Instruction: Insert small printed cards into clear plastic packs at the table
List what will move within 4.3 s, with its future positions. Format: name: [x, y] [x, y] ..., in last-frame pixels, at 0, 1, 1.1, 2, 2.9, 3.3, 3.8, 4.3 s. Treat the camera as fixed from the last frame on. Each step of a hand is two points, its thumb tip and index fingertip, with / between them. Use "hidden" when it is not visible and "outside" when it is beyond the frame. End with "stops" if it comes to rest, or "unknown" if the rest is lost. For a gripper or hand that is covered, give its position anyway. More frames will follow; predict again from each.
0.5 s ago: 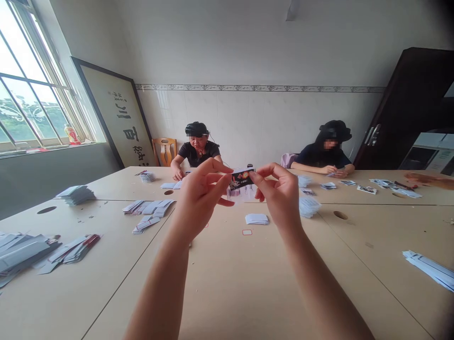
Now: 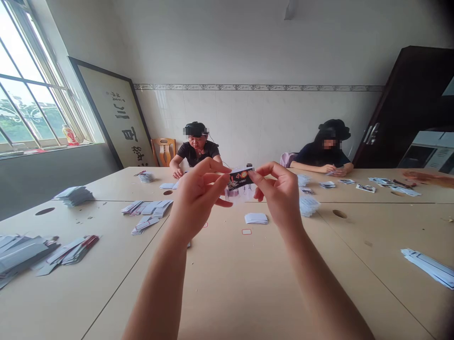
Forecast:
left hand: [233, 176]/[229, 179] [233, 176]/[230, 178] [234, 175]/[229, 178] [242, 188]/[230, 179] [233, 172]/[221, 179] [226, 172]/[223, 175] [233, 181]/[228, 165] [240, 184]/[232, 169]
right hand: [248, 170]/[256, 179] [248, 170]/[256, 179] [248, 170]/[258, 175] [246, 172]/[255, 175] [245, 171]/[249, 181] [247, 173]/[248, 176] [251, 180]/[251, 168] [238, 184]/[245, 173]

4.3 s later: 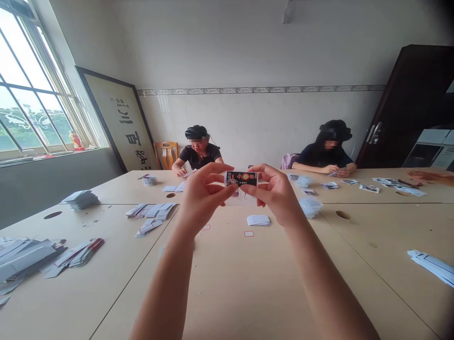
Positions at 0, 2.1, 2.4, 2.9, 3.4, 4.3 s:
clear plastic case: [241, 190] hidden [209, 210] stops
black printed label card: [241, 178] hidden [209, 207] stops
right hand: [240, 187]/[246, 176] [208, 241]/[206, 234] [204, 245]/[201, 237] [189, 269]/[182, 256] [191, 266]/[187, 251] [202, 242]/[200, 246]

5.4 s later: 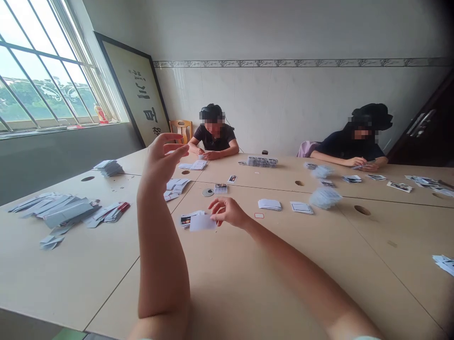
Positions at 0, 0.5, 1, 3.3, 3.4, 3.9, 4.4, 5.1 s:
black printed label card: [202, 222] [234, 198] [238, 185] [325, 141] [308, 133] [264, 151] [271, 166] [264, 177]
clear plastic case: hidden hidden hidden [309, 160] [296, 165] [245, 191] [242, 221] [256, 228]
left hand: [193, 146]/[185, 141] [193, 148]/[186, 143] [228, 167]/[227, 154] [229, 161]/[230, 154] [239, 159]/[236, 157] [244, 185]/[244, 182] [253, 210]/[249, 207] [246, 161]/[247, 163]
right hand: [211, 217]/[210, 212] [232, 198]/[235, 200] [247, 184]/[244, 182] [312, 161]/[332, 140] [302, 169]/[311, 131] [258, 180]/[263, 149] [271, 168]/[274, 165] [268, 177]/[263, 167]

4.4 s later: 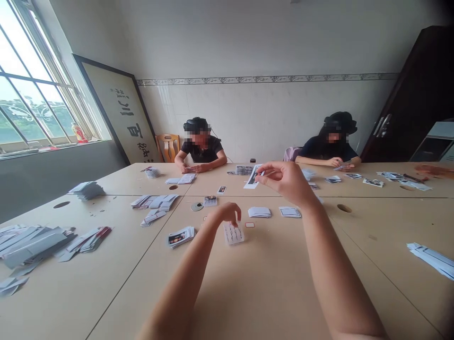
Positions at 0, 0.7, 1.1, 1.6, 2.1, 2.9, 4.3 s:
black printed label card: [253, 177] [248, 188] [246, 193] [244, 186] [238, 174] [242, 177] [239, 174]
clear plastic case: [234, 233] [245, 240] stops
left hand: [244, 220]/[240, 218] [229, 174]/[231, 175] [228, 191]/[230, 198] [229, 185]/[228, 195] [236, 178]/[235, 189] [239, 182]/[237, 193] [229, 176]/[226, 188]
right hand: [253, 179]/[256, 175] [251, 187]/[246, 179] [250, 188]/[243, 181] [252, 175]/[254, 178] [237, 185]/[237, 184] [239, 187]/[239, 187] [261, 171]/[265, 179]

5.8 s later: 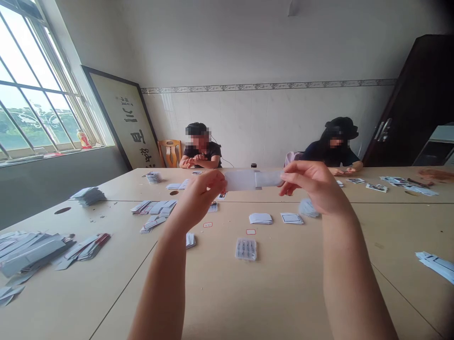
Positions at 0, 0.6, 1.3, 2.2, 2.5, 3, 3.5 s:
black printed label card: [240, 179] [240, 178] [255, 200] [244, 199] stops
white label backing paper: [267, 178] [268, 177] [261, 198] [259, 193] stops
left hand: [226, 182]/[221, 192] [226, 181]/[224, 191] [246, 183]/[250, 175] [241, 188]/[241, 199] stops
right hand: [279, 174]/[283, 182] [280, 174]/[285, 181] [272, 191]/[273, 195] [274, 182]/[277, 188] stops

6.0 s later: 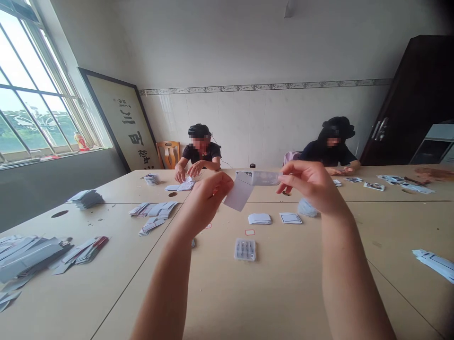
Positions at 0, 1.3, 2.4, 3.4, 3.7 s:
black printed label card: [239, 191] [242, 188] [233, 203] [217, 197] [220, 196]
white label backing paper: [255, 182] [248, 187] [249, 191] [261, 210] [259, 216]
left hand: [229, 184]/[230, 195] [239, 177]/[239, 188] [236, 189]/[236, 194] [219, 186]/[215, 179] [218, 187]/[216, 180]
right hand: [277, 176]/[280, 183] [242, 191]/[249, 195] [258, 186]/[258, 179] [261, 206]/[263, 205] [262, 206]/[264, 206]

